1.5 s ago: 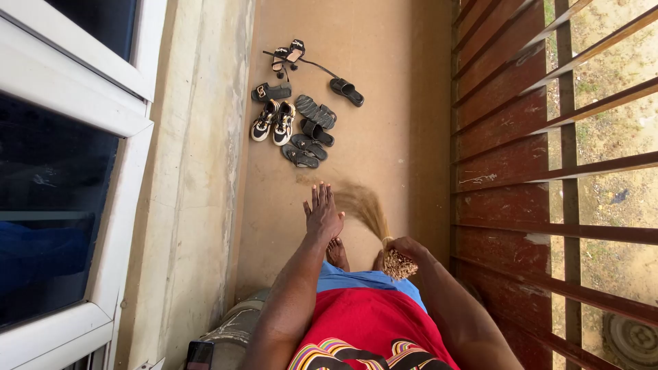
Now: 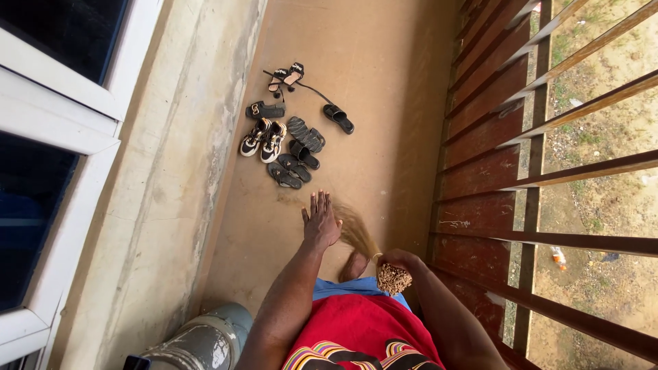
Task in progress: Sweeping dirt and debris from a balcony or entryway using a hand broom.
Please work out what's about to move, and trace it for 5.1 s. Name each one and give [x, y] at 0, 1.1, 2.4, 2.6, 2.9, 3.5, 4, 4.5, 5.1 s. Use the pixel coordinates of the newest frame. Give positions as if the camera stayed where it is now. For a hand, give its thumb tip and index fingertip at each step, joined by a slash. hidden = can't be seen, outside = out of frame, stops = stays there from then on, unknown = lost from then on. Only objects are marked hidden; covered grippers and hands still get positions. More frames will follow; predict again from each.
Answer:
straw hand broom: [368, 247] [367, 220] [355, 200] [331, 205] [362, 207] [358, 222] [374, 200] [384, 197] [373, 212]
left hand: [340, 221]/[325, 192] [331, 217]/[320, 186] [322, 189]/[316, 158] [324, 186]/[318, 155] [326, 189]/[320, 157] [335, 183]/[330, 151] [339, 181]/[337, 150] [345, 178]/[346, 146] [349, 176]/[353, 144]
right hand: [378, 264]/[379, 269] [370, 252]/[378, 238] [353, 224]/[355, 227] [337, 228]/[337, 228] [356, 233]/[353, 232] [368, 246]/[373, 245] [379, 231]/[383, 228] [379, 226]/[388, 227] [371, 238]/[377, 239]

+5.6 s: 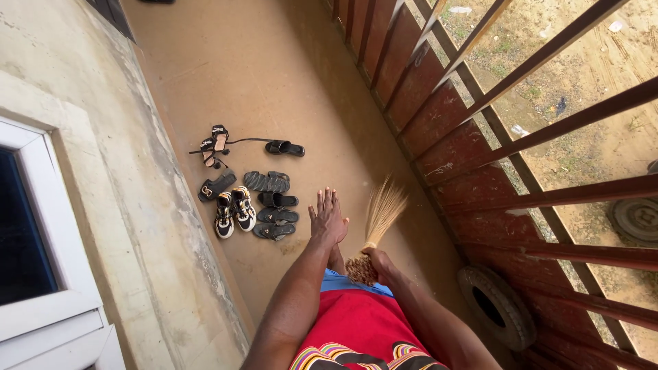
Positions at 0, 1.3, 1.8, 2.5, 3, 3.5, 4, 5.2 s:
straw hand broom: [376, 230] [375, 226] [359, 208] [352, 197] [353, 208] [375, 193] [357, 175] [364, 208]
left hand: [346, 220]/[332, 190] [348, 219]/[336, 188] [339, 205]/[329, 173] [338, 197]/[330, 164] [339, 190]/[333, 158] [336, 182]/[329, 150] [337, 177]/[331, 146] [366, 188]/[367, 155]
right hand: [364, 249]/[357, 257] [362, 242]/[350, 248] [356, 230]/[350, 229] [350, 218]/[345, 217] [347, 221]/[336, 228] [360, 214]/[356, 211] [354, 195]/[348, 195] [354, 220]/[343, 225]

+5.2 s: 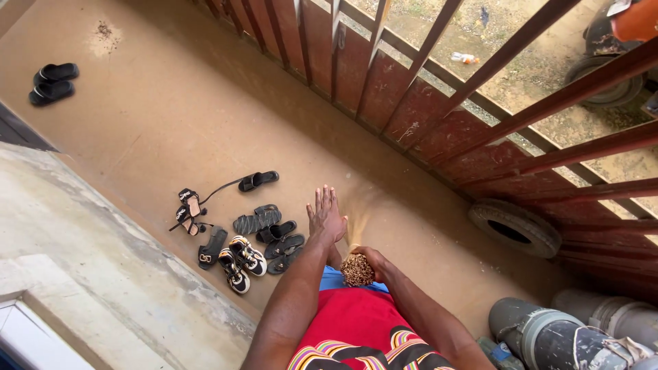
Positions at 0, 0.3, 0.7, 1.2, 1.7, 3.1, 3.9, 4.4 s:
straw hand broom: [357, 233] [360, 219] [406, 244] [391, 228] [370, 256] [403, 260] [400, 272] [362, 263]
left hand: [345, 218]/[330, 188] [355, 216]/[340, 184] [365, 219]/[353, 187] [366, 231]/[355, 199] [369, 234]/[358, 201] [345, 240]/[342, 205] [347, 246]/[346, 211] [354, 249]/[356, 214]
right hand: [353, 249]/[346, 259] [366, 244]/[360, 242] [393, 255]/[383, 261] [391, 256]/[384, 252] [372, 273]/[363, 280] [388, 276]/[379, 275] [387, 286]/[370, 283] [368, 287]/[359, 289]

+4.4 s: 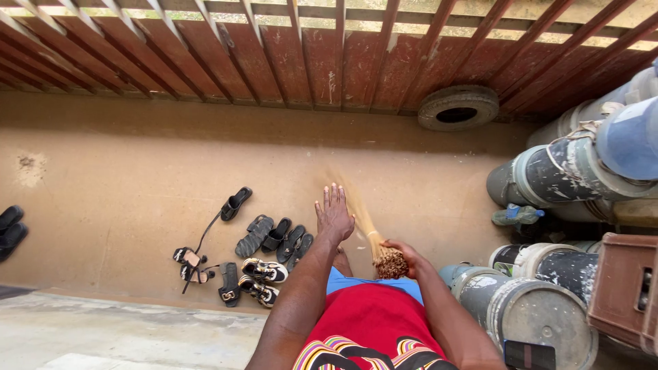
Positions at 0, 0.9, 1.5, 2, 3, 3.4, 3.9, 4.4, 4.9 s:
straw hand broom: [367, 225] [395, 209] [382, 248] [436, 229] [406, 244] [419, 212] [388, 236] [427, 221] [399, 210]
left hand: [353, 216]/[339, 187] [364, 221]/[349, 191] [369, 222]/[353, 193] [374, 227]/[357, 198] [379, 223]/[363, 194] [375, 225]/[358, 196] [370, 221]/[353, 192] [368, 219]/[351, 190] [364, 214]/[347, 185]
right hand: [382, 243]/[376, 249] [412, 230]/[400, 239] [394, 257]/[387, 266] [433, 241]/[418, 248] [416, 254]/[404, 263] [428, 234]/[414, 242] [402, 250]/[392, 262] [423, 234]/[408, 242] [410, 237]/[401, 238]

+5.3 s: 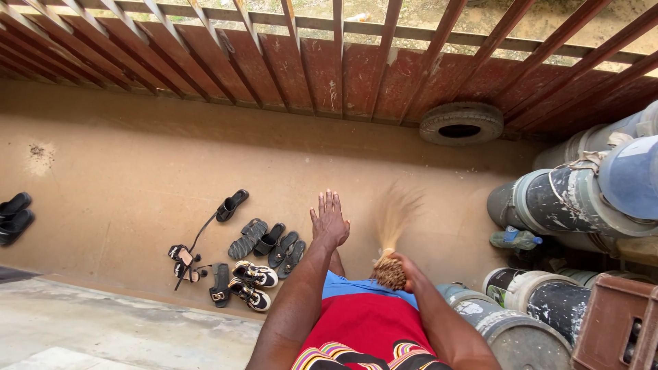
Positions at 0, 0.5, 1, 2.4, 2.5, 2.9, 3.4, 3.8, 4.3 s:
straw hand broom: [390, 238] [392, 214] [352, 240] [372, 225] [355, 233] [381, 202] [357, 218] [408, 192] [369, 206]
left hand: [348, 223]/[333, 193] [345, 220]/[331, 189] [332, 217]/[319, 187] [329, 213]/[315, 183] [329, 212]/[315, 183] [334, 212]/[319, 183] [344, 206]/[328, 178] [353, 200]/[336, 173] [356, 200]/[337, 174]
right hand: [388, 254]/[376, 262] [392, 245]/[390, 232] [362, 257]/[354, 266] [373, 239]/[361, 246] [361, 247]/[352, 256] [384, 228]/[381, 218] [373, 233]/[366, 241] [415, 214]/[408, 213] [388, 219]/[378, 216]

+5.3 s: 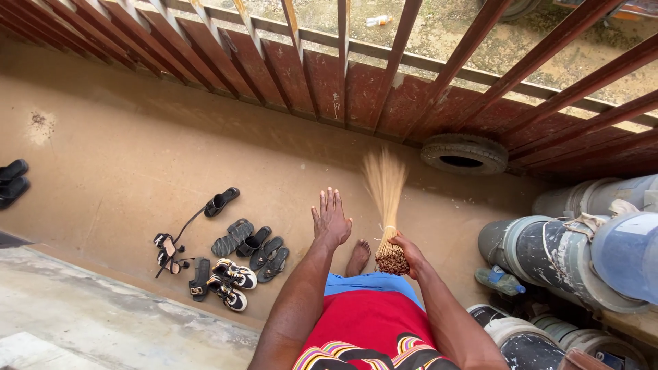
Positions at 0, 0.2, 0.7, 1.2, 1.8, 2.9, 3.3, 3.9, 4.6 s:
straw hand broom: [389, 216] [383, 232] [390, 217] [353, 238] [367, 245] [359, 240] [384, 264] [395, 249] [378, 246]
left hand: [350, 220]/[334, 190] [350, 220]/[335, 190] [344, 222]/[331, 192] [334, 225]/[319, 194] [329, 230]/[317, 198] [330, 237]/[319, 204] [335, 242]/[326, 209] [340, 246]/[331, 213] [342, 249]/[333, 215]
right hand: [390, 238]/[386, 229] [382, 249]/[371, 259] [396, 242]/[391, 231] [367, 255]/[359, 260] [368, 257]/[354, 261] [368, 265]/[361, 255] [381, 277]/[364, 280] [390, 276]/[387, 267] [384, 275]/[380, 261]

